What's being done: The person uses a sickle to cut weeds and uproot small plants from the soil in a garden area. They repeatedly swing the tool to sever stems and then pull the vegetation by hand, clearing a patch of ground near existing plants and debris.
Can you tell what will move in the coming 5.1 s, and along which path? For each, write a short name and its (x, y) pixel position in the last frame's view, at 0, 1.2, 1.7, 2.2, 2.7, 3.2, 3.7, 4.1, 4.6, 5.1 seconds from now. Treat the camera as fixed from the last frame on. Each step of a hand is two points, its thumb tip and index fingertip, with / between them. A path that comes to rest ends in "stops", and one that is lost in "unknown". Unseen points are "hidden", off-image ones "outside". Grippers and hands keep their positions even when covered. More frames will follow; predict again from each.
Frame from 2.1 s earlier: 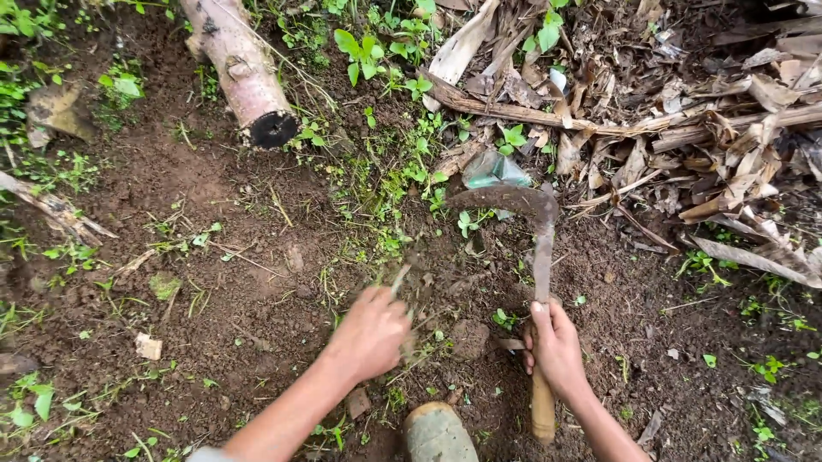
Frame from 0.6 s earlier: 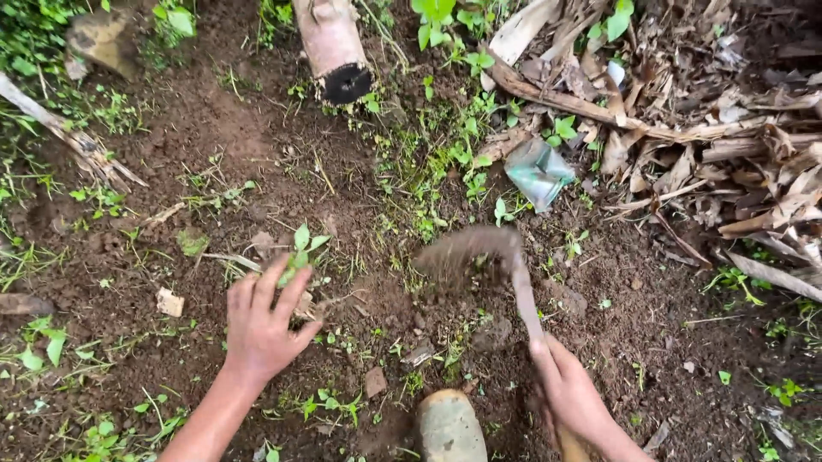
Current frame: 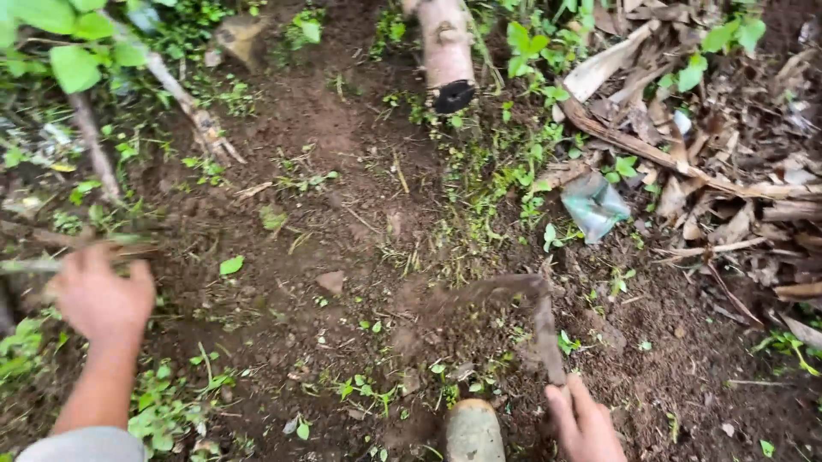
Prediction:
curved sickle with wooden handle: (548, 344) hidden (582, 307) (491, 269) (599, 285) (628, 227) (599, 236) (611, 232) (652, 214) (666, 222)
clump of weeds and dry twigs: (90, 257) outside hidden hidden hidden hidden hidden hidden hidden hidden
left hand: (142, 268)/(105, 254) (213, 285)/(175, 242) (429, 374)/(433, 375) (134, 235)/(92, 199) (440, 224)/(453, 174) (471, 185)/(492, 145) (449, 187)/(463, 162) (457, 184)/(466, 158) (479, 167)/(478, 146) (473, 173)/(492, 139)

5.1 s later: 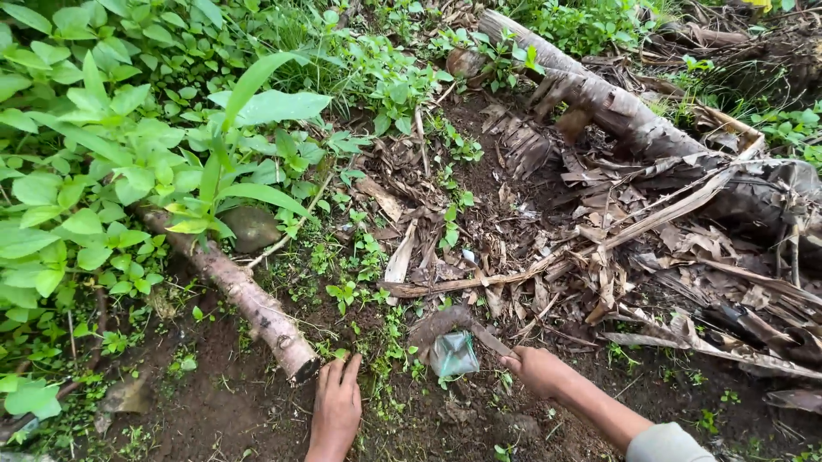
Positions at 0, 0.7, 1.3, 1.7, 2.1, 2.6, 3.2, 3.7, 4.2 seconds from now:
curved sickle with wooden handle: (492, 341) (492, 313) (442, 285) (463, 299) (468, 309) (461, 310) (473, 311) (487, 322) (487, 316)
bunch of leafy green weeds: hidden (364, 371) (288, 432) (320, 351) (322, 347) (323, 342) (325, 336) (375, 301) (392, 330)
left hand: (357, 384)/(356, 353) (393, 410)/(392, 404) (298, 444)/(296, 436) (328, 347)/(306, 324) (303, 400)/(267, 395) (318, 340)/(246, 343) (340, 346)/(335, 328) (367, 323)/(374, 325) (358, 340)/(379, 318)
right hand: (501, 362)/(509, 365) (511, 341)/(513, 348) (457, 313)/(461, 328) (474, 325)/(481, 342) (480, 335)/(484, 348) (475, 335)/(482, 350) (487, 337)/(487, 351) (502, 348)/(502, 359) (501, 344)/(503, 357)

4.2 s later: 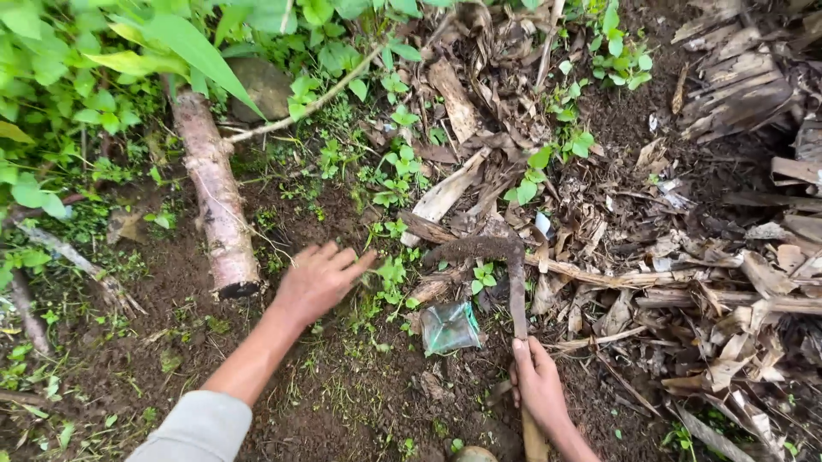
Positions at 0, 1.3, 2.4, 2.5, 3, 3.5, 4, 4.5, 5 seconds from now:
curved sickle with wooden handle: (519, 305) (524, 267) (525, 293) (524, 297) (529, 299) (522, 290) (525, 291) (532, 302) (528, 310)
bunch of leafy green weeds: (385, 272) (331, 269) (404, 178) (418, 172) (406, 205) (349, 165) (429, 140) (391, 203) (350, 158)
left hand: (343, 265)/(374, 252) (329, 287)/(328, 282) (407, 214)/(384, 153) (411, 200)/(404, 146) (380, 211)/(389, 218) (321, 176)/(330, 152) (395, 139)/(402, 109) (381, 213)/(384, 209) (326, 160)/(334, 143)
right hand: (516, 345)/(510, 360) (518, 304)/(510, 318) (515, 329)/(508, 346) (515, 331)/(507, 348) (521, 335)/(514, 351) (515, 326)/(506, 339) (520, 328)/(513, 340) (524, 338)/(518, 352) (517, 344)/(513, 361)

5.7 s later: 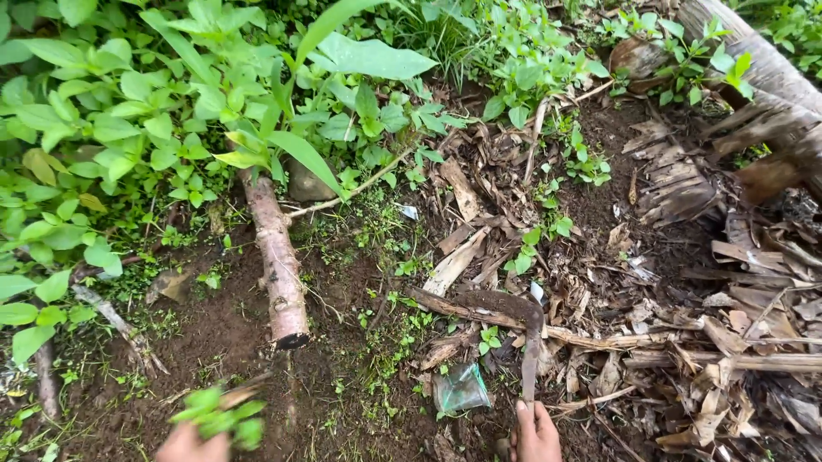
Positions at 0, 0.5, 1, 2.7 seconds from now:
curved sickle with wooden handle: (529, 372) (516, 362) (505, 368) (312, 344)
pale gray stick with splintered end: (118, 323) (118, 323) (118, 323) (109, 340)
right hand: (519, 402)/(517, 421) (506, 396)/(505, 415) (496, 401)/(489, 412) (312, 385)/(331, 382)

